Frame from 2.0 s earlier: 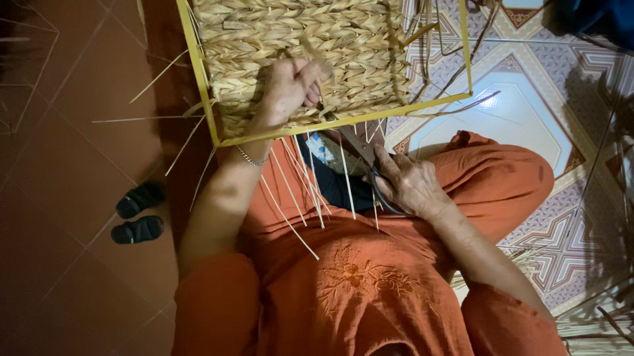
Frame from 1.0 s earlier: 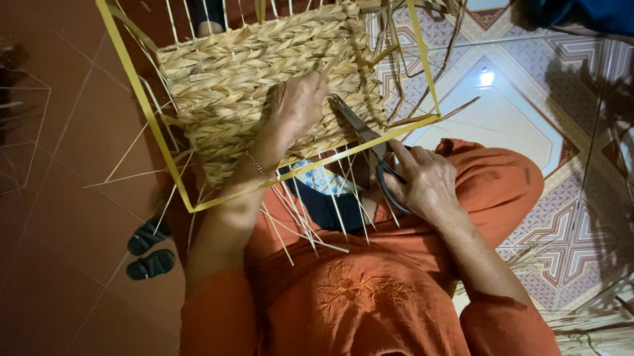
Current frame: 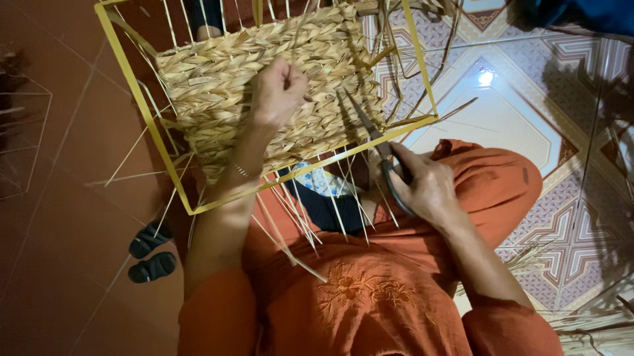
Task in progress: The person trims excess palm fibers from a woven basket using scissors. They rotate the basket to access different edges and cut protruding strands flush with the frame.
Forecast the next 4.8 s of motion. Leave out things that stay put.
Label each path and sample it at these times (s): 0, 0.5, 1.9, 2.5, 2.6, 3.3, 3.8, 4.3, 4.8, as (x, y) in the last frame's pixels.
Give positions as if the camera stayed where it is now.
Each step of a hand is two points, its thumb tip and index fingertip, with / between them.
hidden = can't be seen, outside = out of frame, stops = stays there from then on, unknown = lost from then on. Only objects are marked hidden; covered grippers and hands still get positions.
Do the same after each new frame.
large black-handled scissors: (379, 141) (378, 151) (364, 153) (368, 158) (371, 147) (364, 135) (357, 135) (352, 131) (347, 134)
left hand: (299, 82)/(299, 84) (311, 107)/(313, 109) (312, 109)/(313, 108) (282, 76)/(285, 74) (280, 74)/(283, 69) (308, 77)/(308, 87) (299, 75)/(299, 88) (302, 77)/(301, 86) (297, 71)/(300, 77)
right hand: (386, 172)/(397, 141) (387, 185)/(398, 150) (380, 183)/(380, 149) (378, 180)/(383, 148) (379, 177)/(388, 144) (370, 166)/(383, 131) (364, 164)/(374, 129) (359, 161)/(368, 126) (355, 157)/(362, 123)

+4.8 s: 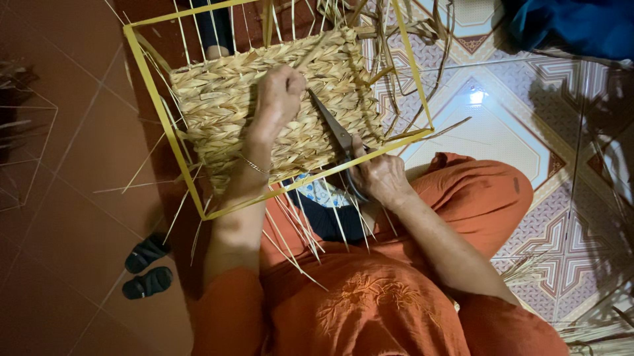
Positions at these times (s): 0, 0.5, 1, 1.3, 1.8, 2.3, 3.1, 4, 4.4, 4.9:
woven basket with yellow frame: (277, 107) (276, 109) (273, 109) (274, 109) (271, 110) (272, 109) (269, 113) (279, 114) (302, 120) (310, 130)
large black-handled scissors: (344, 141) (360, 132) (356, 128) (357, 130) (351, 130) (366, 126) (362, 112) (386, 190) (474, 205) (472, 120)
dried palm fiber strand: hidden hidden hidden hidden hidden hidden hidden hidden (228, 223) (201, 226)
left hand: (295, 82)/(298, 87) (320, 71)/(321, 74) (317, 64)/(314, 75) (315, 65)/(312, 72) (316, 62)/(319, 69) (333, 56)/(332, 56) (349, 54)/(345, 56) (313, 171)/(309, 172) (210, 254)/(216, 250) (170, 254)/(182, 245)
right hand: (352, 163)/(358, 130) (361, 160)/(374, 123) (357, 155)/(370, 118) (355, 157)/(371, 115) (352, 153)/(363, 122) (360, 149)/(379, 122) (352, 140)/(380, 112) (385, 217)/(394, 188) (462, 239)/(472, 209) (450, 128)/(467, 111)

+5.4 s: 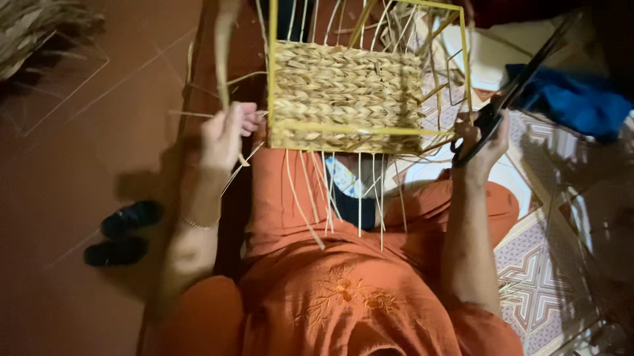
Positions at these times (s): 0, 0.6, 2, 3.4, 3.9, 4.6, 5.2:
woven basket with yellow frame: (347, 94) (429, 80) (351, 70) (339, 83) (331, 86) (331, 84) (331, 55)
large black-handled scissors: (503, 99) (633, 208) (364, 79) (358, 115) (355, 99) (375, 112) (400, 123)
dried palm fiber strand: (223, 64) (309, 33) (245, 75) outside outside outside outside
left hand: (235, 105)/(253, 108) (298, 115)/(320, 125) (252, 176)/(287, 180) (314, 12)/outside (326, 15)/(319, 13) outside outside
right hand: (469, 120)/(486, 106) (552, 210)/(595, 199) (381, 117)/(391, 65) (350, 134)/(365, 100) (345, 126)/(369, 90) (363, 128)/(378, 98) (391, 141)/(408, 123)

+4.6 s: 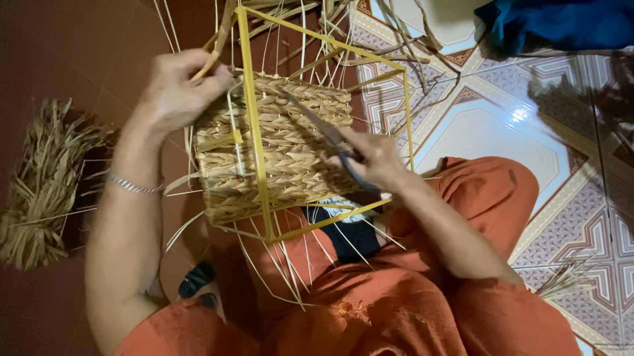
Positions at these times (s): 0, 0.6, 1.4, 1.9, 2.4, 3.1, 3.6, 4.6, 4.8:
woven basket with yellow frame: (280, 143) (259, 132) (259, 132) (259, 132) (259, 132) (259, 132) (259, 132) (371, 98) (389, 99)
large black-handled scissors: (337, 141) (366, 139) (397, 110) (541, 141) (540, 166) (529, 151) (551, 163) (592, 191) (507, 165)
dried palm fiber strand: (220, 40) (197, 61) (117, 127) (80, 158) (197, 184) (229, 160) (210, 103) (308, 19) (331, 13)
left hand: (219, 80)/(220, 84) (192, 107)/(187, 109) (95, 87)/(113, 84) (99, 193)/(102, 181) (192, 216)/(191, 207) (222, 185)/(218, 175) (231, 131)/(227, 116) (332, 91)/(332, 90) (359, 90)/(351, 87)
right hand: (332, 160)/(334, 128) (362, 160)/(377, 133) (390, 138)/(407, 105) (535, 161)/(541, 154) (528, 185)/(543, 181) (516, 152)/(517, 148) (533, 177)/(553, 172) (582, 233)/(611, 147) (532, 215)/(548, 149)

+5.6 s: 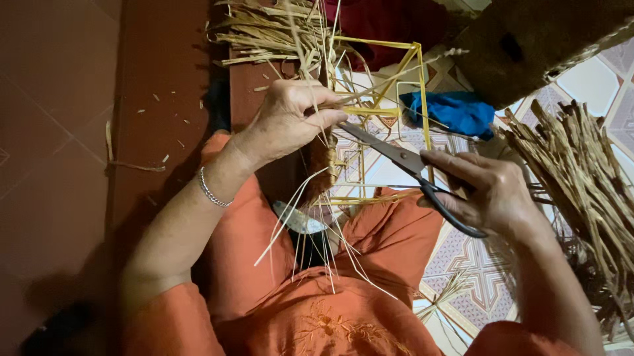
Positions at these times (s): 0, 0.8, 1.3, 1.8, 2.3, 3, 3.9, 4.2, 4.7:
woven basket with yellow frame: (362, 129) (362, 124) (362, 124) (365, 129) (366, 129) (350, 129) (255, 106) (264, 105) (297, 109)
large black-handled scissors: (408, 161) (402, 163) (400, 168) (404, 169) (407, 173) (493, 213) (449, 244) (455, 232) (455, 232)
dried palm fiber strand: (391, 79) (390, 86) (373, 66) (359, 57) (360, 60) (234, 76) hidden hidden hidden
left hand: (344, 117)/(345, 102) (354, 120)/(344, 111) (336, 104)/(332, 100) (337, 106)/(330, 108) (336, 100)/(327, 104) (258, 150)/(251, 106) (188, 80)/(189, 80) (165, 99)/(175, 89) (185, 130)/(203, 119)
right hand: (429, 191)/(429, 153) (414, 199)/(413, 154) (411, 205)/(408, 164) (411, 207)/(409, 164) (411, 212)/(407, 168) (485, 229)/(498, 218) (441, 255)/(451, 253) (411, 215)/(411, 215) (372, 182)/(379, 158)

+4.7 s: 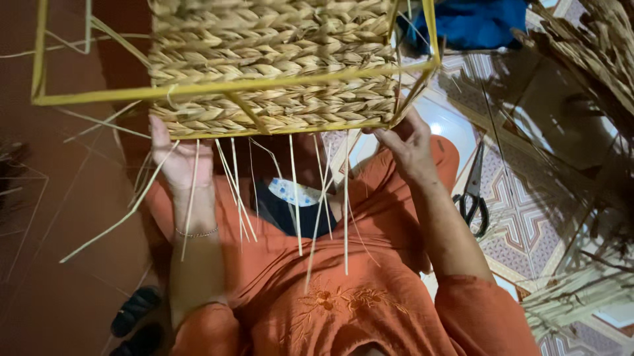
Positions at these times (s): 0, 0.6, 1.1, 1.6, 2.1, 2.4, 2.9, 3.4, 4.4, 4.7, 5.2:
woven basket with yellow frame: (272, 59) (340, 117) (372, 130) (366, 138) (372, 138) (373, 136) (375, 138) (375, 136) (326, 88) (313, 59) (323, 97)
large black-handled scissors: (474, 190) (474, 190) (480, 187) (495, 207) (496, 175) (502, 172) (492, 177) (527, 217) (492, 240) hidden hidden
left hand: (157, 119)/(173, 99) (256, 149)/(269, 137) (303, 176)/(324, 175) (307, 183)/(325, 186) (315, 182)/(330, 183) (317, 182)/(333, 183) (321, 180)/(336, 181) (316, 178)/(331, 179) (224, 129)/(255, 130) (216, 114)/(209, 109) (223, 136)/(230, 138)
right hand: (378, 131)/(383, 97) (421, 151)/(437, 127) (469, 206)/(487, 197) (475, 218)/(498, 203) (487, 214)/(503, 182) (492, 209)/(507, 179) (487, 217)/(495, 181) (500, 235)/(523, 220) (422, 110)/(448, 79) (419, 67)/(439, 46) (435, 94)/(448, 91)

